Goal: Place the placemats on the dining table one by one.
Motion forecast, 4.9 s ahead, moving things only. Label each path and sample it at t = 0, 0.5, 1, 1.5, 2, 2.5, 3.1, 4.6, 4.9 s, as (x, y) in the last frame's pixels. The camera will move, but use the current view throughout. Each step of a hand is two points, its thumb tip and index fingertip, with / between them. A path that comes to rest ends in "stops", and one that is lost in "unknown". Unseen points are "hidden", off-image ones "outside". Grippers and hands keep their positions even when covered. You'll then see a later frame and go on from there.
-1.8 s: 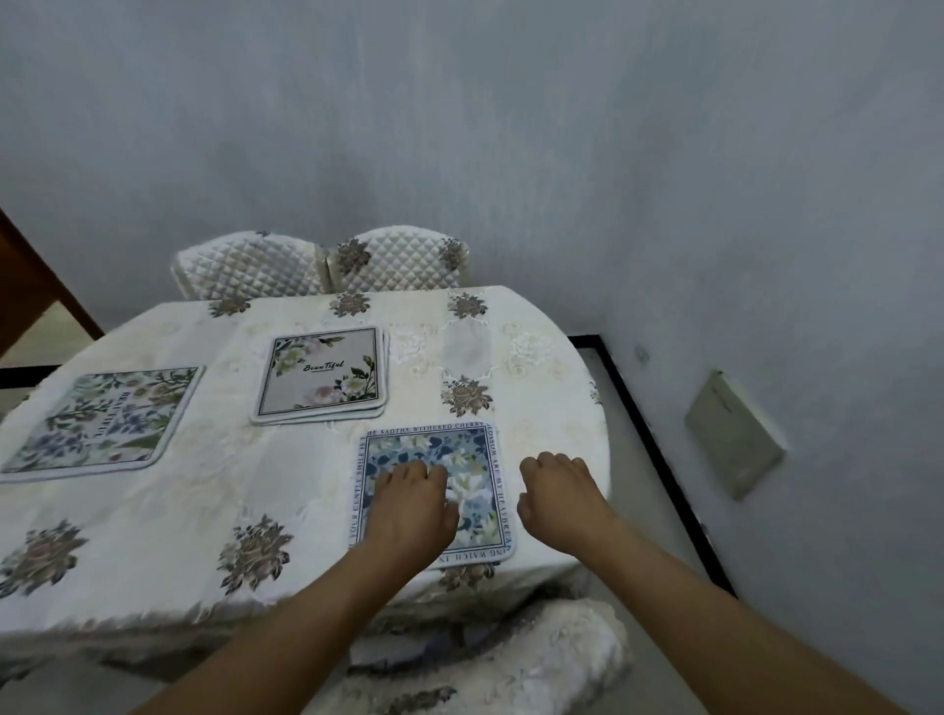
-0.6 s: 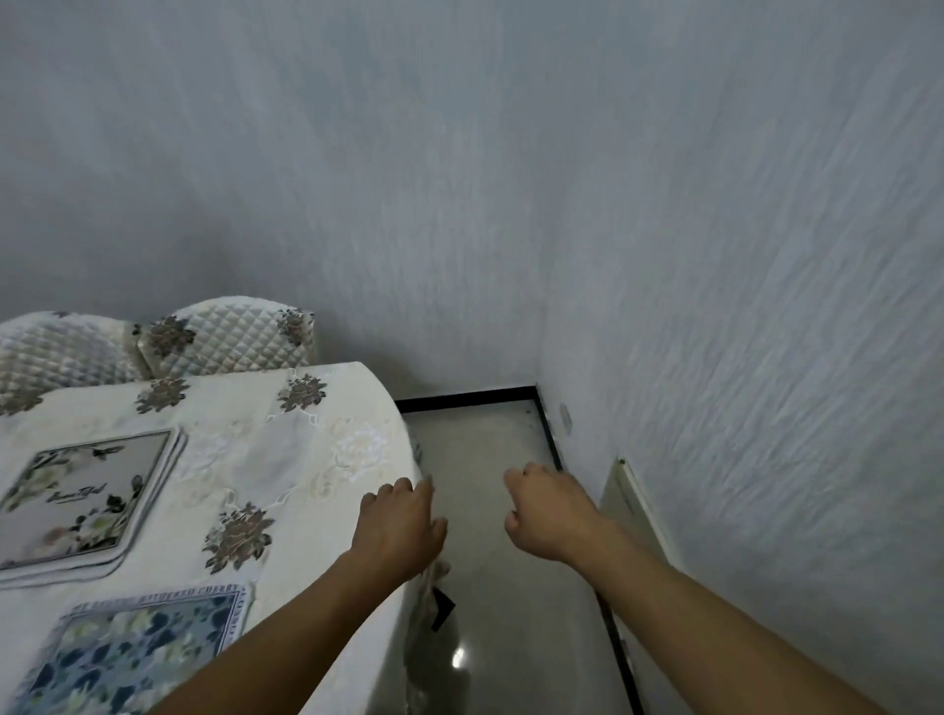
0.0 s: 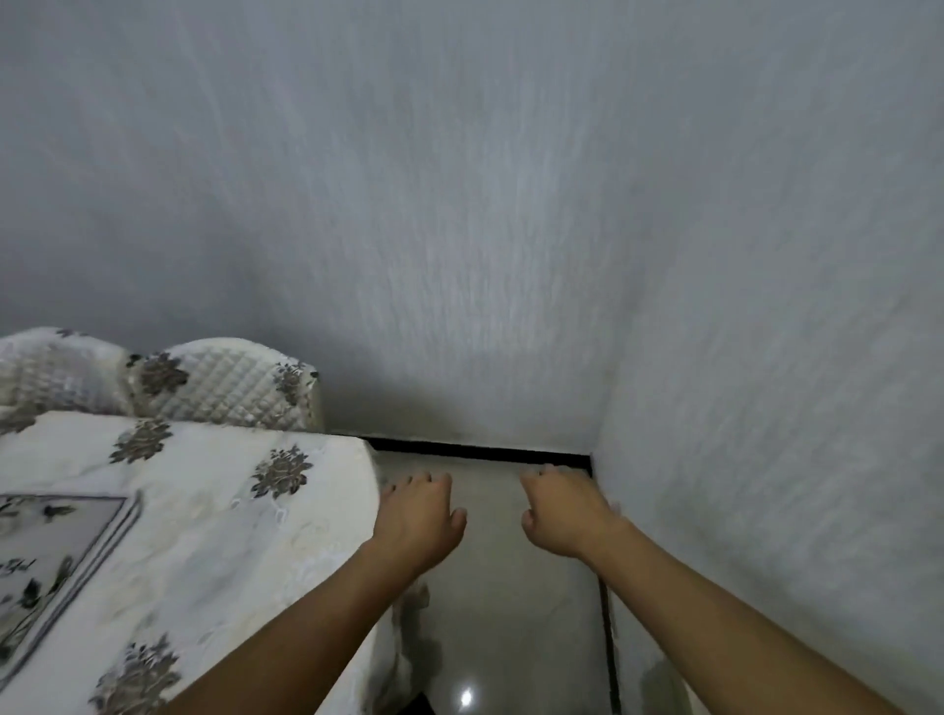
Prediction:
white floral placemat with 'Beautiful' script: (22, 572) (22, 572) (22, 572) (22, 572) (22, 572) (22, 572) (7, 575) (110, 485) (95, 512)
left hand: (464, 506)/(445, 494) (387, 397)/(372, 399) (317, 312)/(304, 317) (219, 314)/(203, 327) (128, 393)/(115, 412) (94, 425)/(91, 446) (89, 459)/(91, 476) outside (120, 409)/(133, 427)
right hand: (530, 508)/(533, 491) (425, 378)/(425, 366) (353, 293)/(352, 291) (228, 276)/(219, 277) (117, 338)/(100, 339) (49, 391)/(31, 402) (21, 432)/(6, 445) outside outside

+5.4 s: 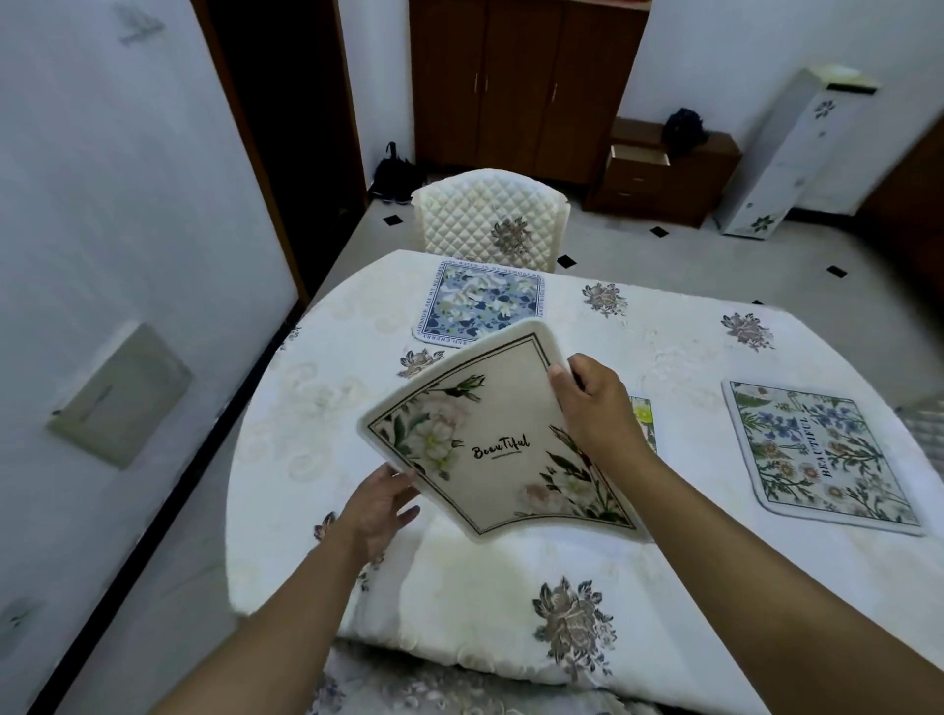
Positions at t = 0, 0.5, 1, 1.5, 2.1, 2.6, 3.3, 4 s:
white floral placemat with 'Beautiful' script: (499, 442) (443, 501) (408, 533) (409, 536) (408, 534) (405, 536) (404, 529) (406, 522)
left hand: (420, 474)/(421, 463) (360, 479)/(352, 491) (335, 489)/(323, 499) (340, 511)/(323, 500) (394, 473)/(378, 437) (363, 488)/(363, 458) (358, 551)/(355, 513) (360, 547)/(336, 544)
right hand: (555, 365)/(579, 392) (517, 438)/(529, 454) (493, 496)/(495, 497) (500, 523)/(505, 514) (449, 505)/(467, 472) (454, 500)/(476, 464) (426, 579)/(439, 530) (525, 564)/(537, 535)

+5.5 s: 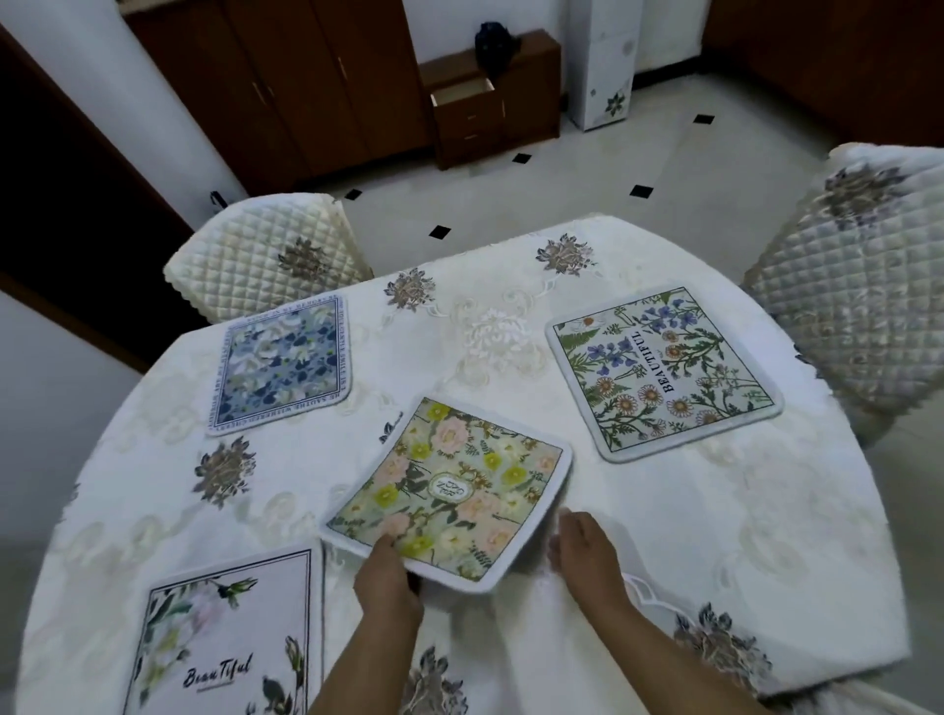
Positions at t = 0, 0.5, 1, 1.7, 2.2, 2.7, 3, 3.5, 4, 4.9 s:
green placemat with pink and yellow flowers: (450, 488) (481, 497) (505, 622) (535, 584) (555, 595) (572, 602) stops
left hand: (406, 534)/(404, 539) (422, 599)/(426, 617) (421, 514)/(426, 490) (409, 540)/(405, 565) (456, 641)/(460, 647) (469, 636)/(463, 657) (505, 593)/(475, 550) (498, 536)/(479, 498) (557, 682)/(531, 619) (529, 507)/(508, 469)
right hand: (562, 513)/(555, 538) (545, 516)/(538, 495) (530, 573)/(525, 562) (646, 542)/(654, 556) (648, 549)/(664, 565) (671, 562)/(685, 581) (603, 559)/(605, 530) (609, 511)/(603, 466) (564, 710)/(550, 637) (563, 505)/(563, 457)

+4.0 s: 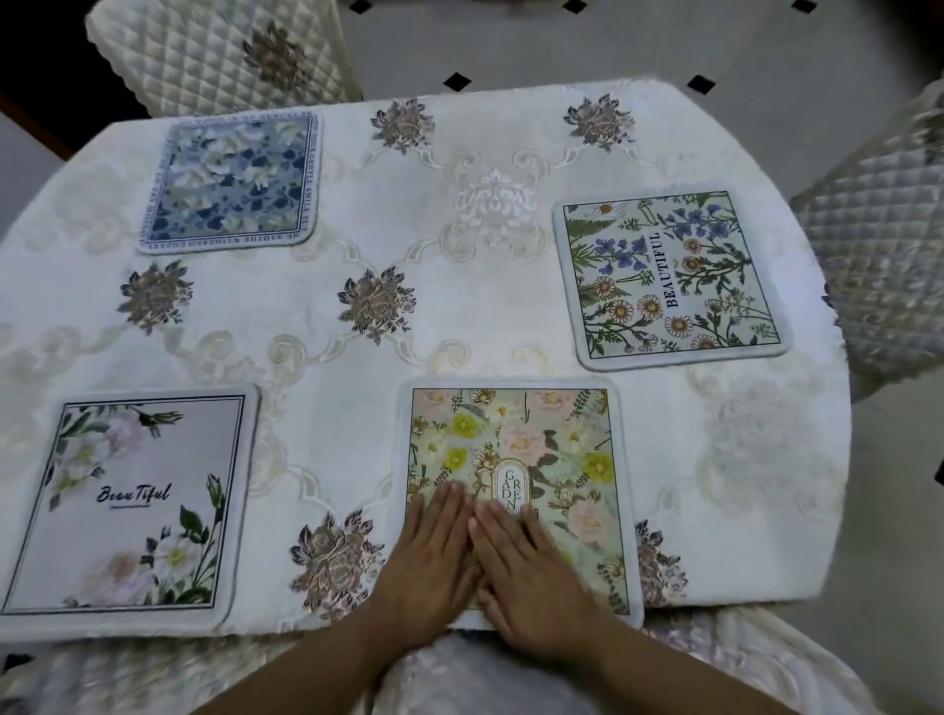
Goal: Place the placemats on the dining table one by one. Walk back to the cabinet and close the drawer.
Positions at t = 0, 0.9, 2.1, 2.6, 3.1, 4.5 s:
left hand: (477, 562)/(465, 502) (488, 397)/(475, 354) (605, 451)/(562, 414) outside outside outside
right hand: (477, 587)/(479, 522) (525, 401)/(537, 353) (875, 545)/(900, 530) outside outside outside

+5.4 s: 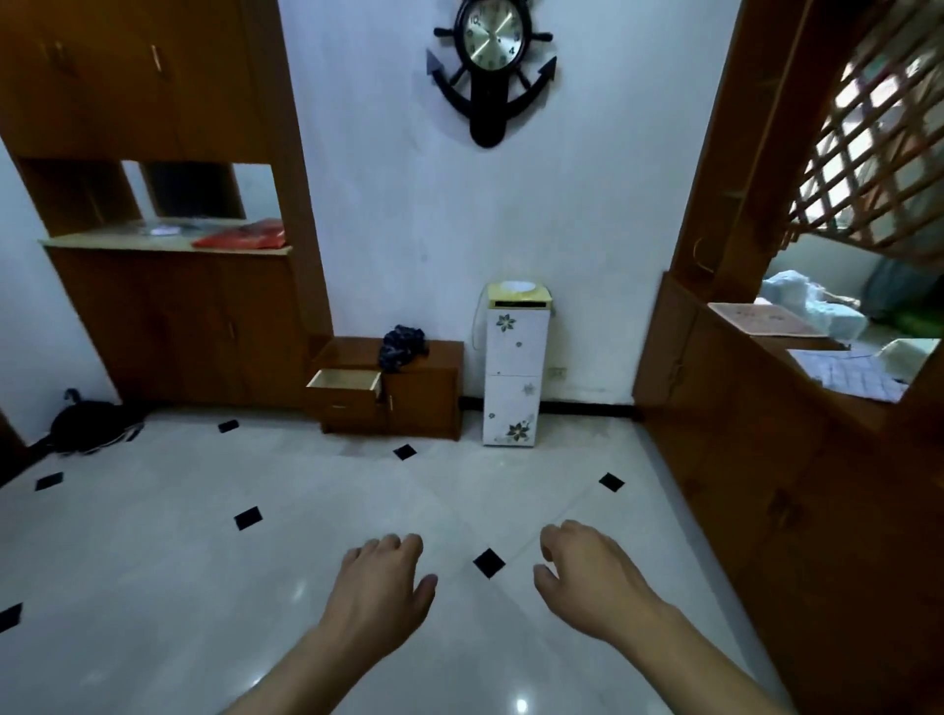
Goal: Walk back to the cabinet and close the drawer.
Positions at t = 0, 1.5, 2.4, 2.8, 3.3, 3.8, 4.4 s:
left hand: (435, 570)/(417, 553) (302, 306)/(298, 305) (299, 329)/(299, 327) (312, 376)/(312, 373) (324, 390)/(320, 394) (335, 372)/(334, 374) (331, 364)/(333, 364)
right hand: (536, 556)/(552, 560) (325, 311)/(329, 313) (324, 323)/(327, 325) (340, 372)/(342, 372) (345, 389)/(348, 393) (358, 374)/(360, 377) (354, 366)/(356, 367)

